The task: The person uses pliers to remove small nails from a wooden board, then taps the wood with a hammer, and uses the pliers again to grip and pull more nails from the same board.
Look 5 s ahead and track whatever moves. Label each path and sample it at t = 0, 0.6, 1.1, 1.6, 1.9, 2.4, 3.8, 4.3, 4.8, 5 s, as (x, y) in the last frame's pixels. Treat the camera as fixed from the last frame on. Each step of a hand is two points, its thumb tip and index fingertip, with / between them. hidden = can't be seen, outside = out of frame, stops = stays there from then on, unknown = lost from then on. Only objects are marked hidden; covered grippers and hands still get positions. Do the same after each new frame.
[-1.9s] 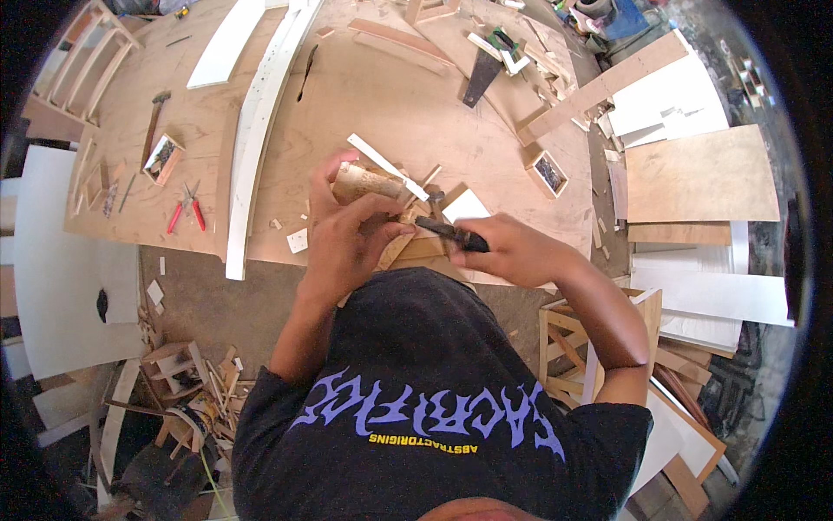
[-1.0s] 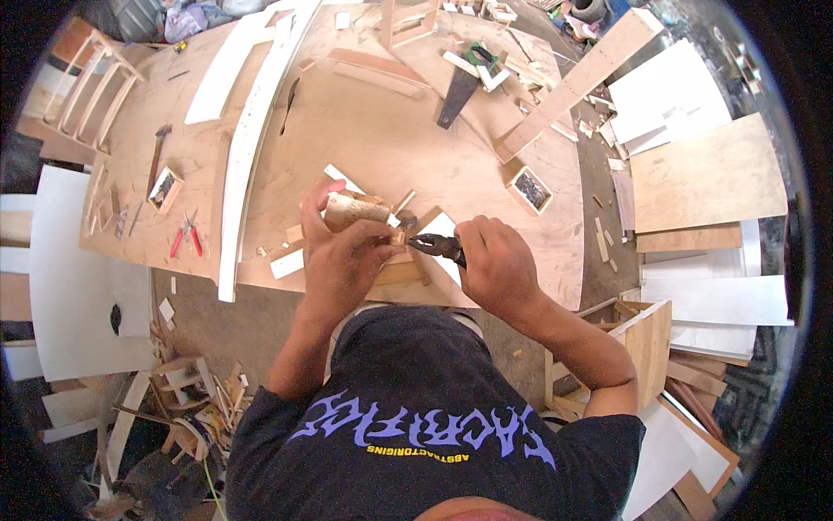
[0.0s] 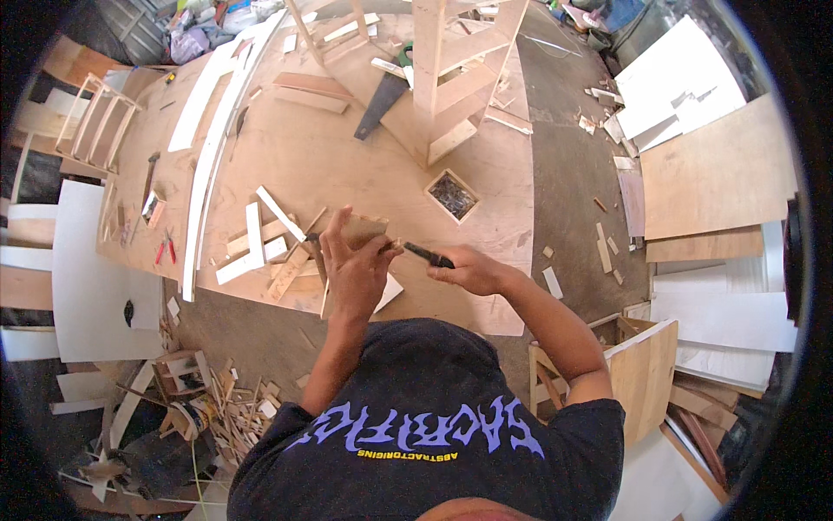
black pliers: (428, 255) (486, 218) (461, 239) (445, 270) (404, 253) (343, 243) (262, 260) (267, 278) (264, 296) (259, 307)
layered wooden board: (354, 245) (279, 228) (367, 263) (355, 285) (362, 281) (307, 291) (247, 276) (236, 289) (232, 285) (230, 285)
small thin wood strip: (394, 245) hidden hidden hidden (365, 246) (327, 247) (251, 260) (248, 281) (245, 293) (241, 298)
left hand: (397, 256)/(385, 243) (313, 221)/(302, 213) (361, 250)/(351, 242) (362, 272)/(352, 262) (346, 256)/(349, 233) (289, 258)/(286, 239) (235, 302)/(241, 256) (240, 312)/(223, 250) (233, 311)/(222, 256) (231, 307)/(219, 259)
right hand: (430, 272)/(438, 271) (480, 224)/(488, 220) (454, 224)/(449, 237) (435, 266)/(434, 269) (372, 268)/(387, 255) (318, 255)/(330, 253) (241, 264)/(248, 257) (246, 288)/(251, 277) (252, 305)/(245, 292) (249, 308)/(240, 296)

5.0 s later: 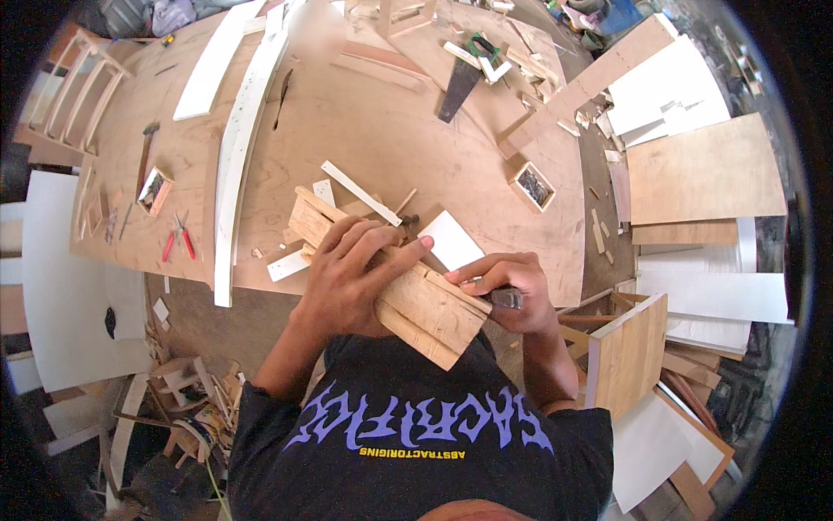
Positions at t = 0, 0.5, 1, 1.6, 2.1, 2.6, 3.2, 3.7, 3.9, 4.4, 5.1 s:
black pliers: (504, 298) (513, 290) (497, 242) (546, 231) (509, 239) (470, 252) (444, 322) (472, 331) (489, 328) (531, 325) (558, 313)
layered wooden board: (392, 279) (399, 287) (392, 277) (373, 250) (341, 233) stops
small thin wood strip: (458, 292) (469, 286) (463, 253) (531, 214) (492, 227) (429, 229) (424, 269) (467, 286) (495, 289) (534, 288) (517, 266)
left hand: (410, 307)/(431, 244) (414, 312)/(434, 253) (412, 300)/(421, 242) (397, 274)/(387, 220) (399, 237)/(384, 208) (428, 248)/(432, 224) (425, 286)/(423, 262) (463, 306)/(461, 290) (489, 306)/(481, 291) (529, 305)/(521, 292) (524, 269)/(514, 256)
right hand: (467, 303)/(468, 289) (462, 292)/(475, 278) (471, 254)/(470, 246) (546, 217)/(550, 215) (505, 226)/(500, 223) (453, 259)/(448, 248) (436, 336)/(432, 332) (459, 349)/(464, 343) (477, 347)/(473, 325) (525, 343)/(527, 337) (561, 328)/(545, 319)

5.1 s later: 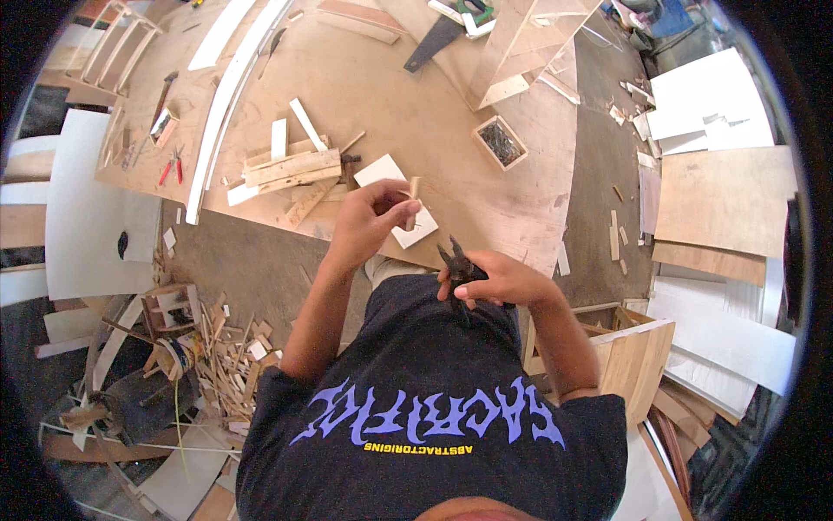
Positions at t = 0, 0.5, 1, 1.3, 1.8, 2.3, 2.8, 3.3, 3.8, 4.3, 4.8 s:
black pliers: (461, 272) (479, 253) (462, 237) (450, 213) (433, 205) (429, 203) (430, 199) (468, 211) (423, 212) (354, 218) (435, 253)
small thin wood strip: (413, 203) (397, 211) (409, 206) (415, 202) (411, 204) (409, 204) (410, 206) (410, 197) (372, 180) (338, 173) (404, 194)
left hand: (416, 206)/(414, 193) (397, 208)/(392, 208) (410, 204)/(402, 206) (414, 203)/(410, 204) (413, 207)/(410, 205) (412, 206)/(409, 206) (412, 206)/(409, 207) (416, 202)/(411, 195) (362, 176)/(389, 171) (329, 179)/(347, 169) (403, 197)/(406, 190)
right hand: (456, 291)/(447, 279) (478, 259)/(466, 234) (455, 242)/(453, 225) (439, 226)/(455, 207) (431, 213)/(436, 195) (428, 215)/(434, 198) (425, 211)/(435, 200) (462, 212)/(463, 207) (421, 228)/(412, 198) (348, 223)/(345, 221) (426, 251)/(429, 244)

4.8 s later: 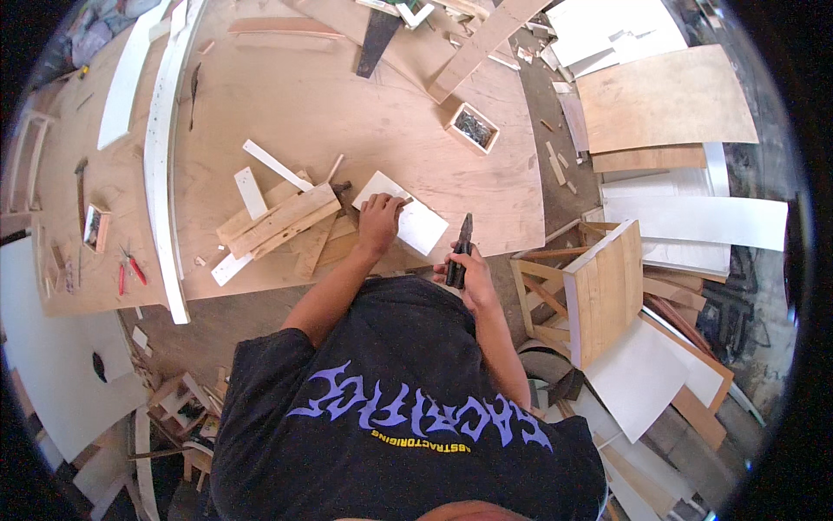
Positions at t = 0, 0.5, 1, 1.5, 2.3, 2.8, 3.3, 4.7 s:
black pliers: (461, 250) (438, 199) (430, 190) (433, 186) (422, 194) (423, 190) (451, 173) (418, 291)
small thin wood strip: (401, 203) (410, 197) (408, 197) (407, 198) (404, 198) (405, 196) (404, 192) (368, 263)
left hand: (401, 207)/(401, 199) (409, 202)/(409, 198) (410, 201)/(409, 195) (409, 202)/(409, 196) (409, 202)/(407, 196) (409, 201)/(406, 196) (402, 197)/(399, 190) (358, 279)/(364, 251)
right hand: (454, 251)/(451, 243) (437, 209)/(440, 196) (430, 202)/(426, 187) (432, 201)/(432, 173) (427, 208)/(425, 177) (427, 204)/(430, 173) (451, 188)/(452, 166) (428, 302)/(412, 303)

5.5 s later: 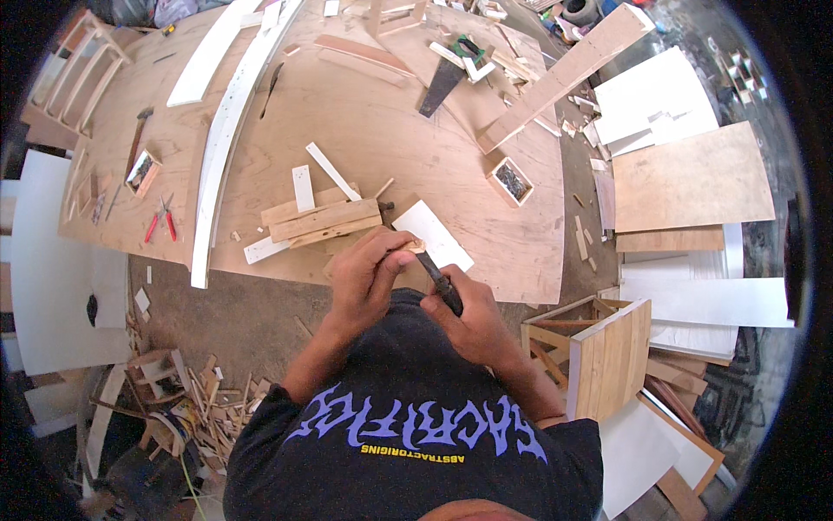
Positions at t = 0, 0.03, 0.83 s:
right hand: (426, 296)/(434, 291) (423, 293)/(436, 284) (441, 315)/(436, 323)

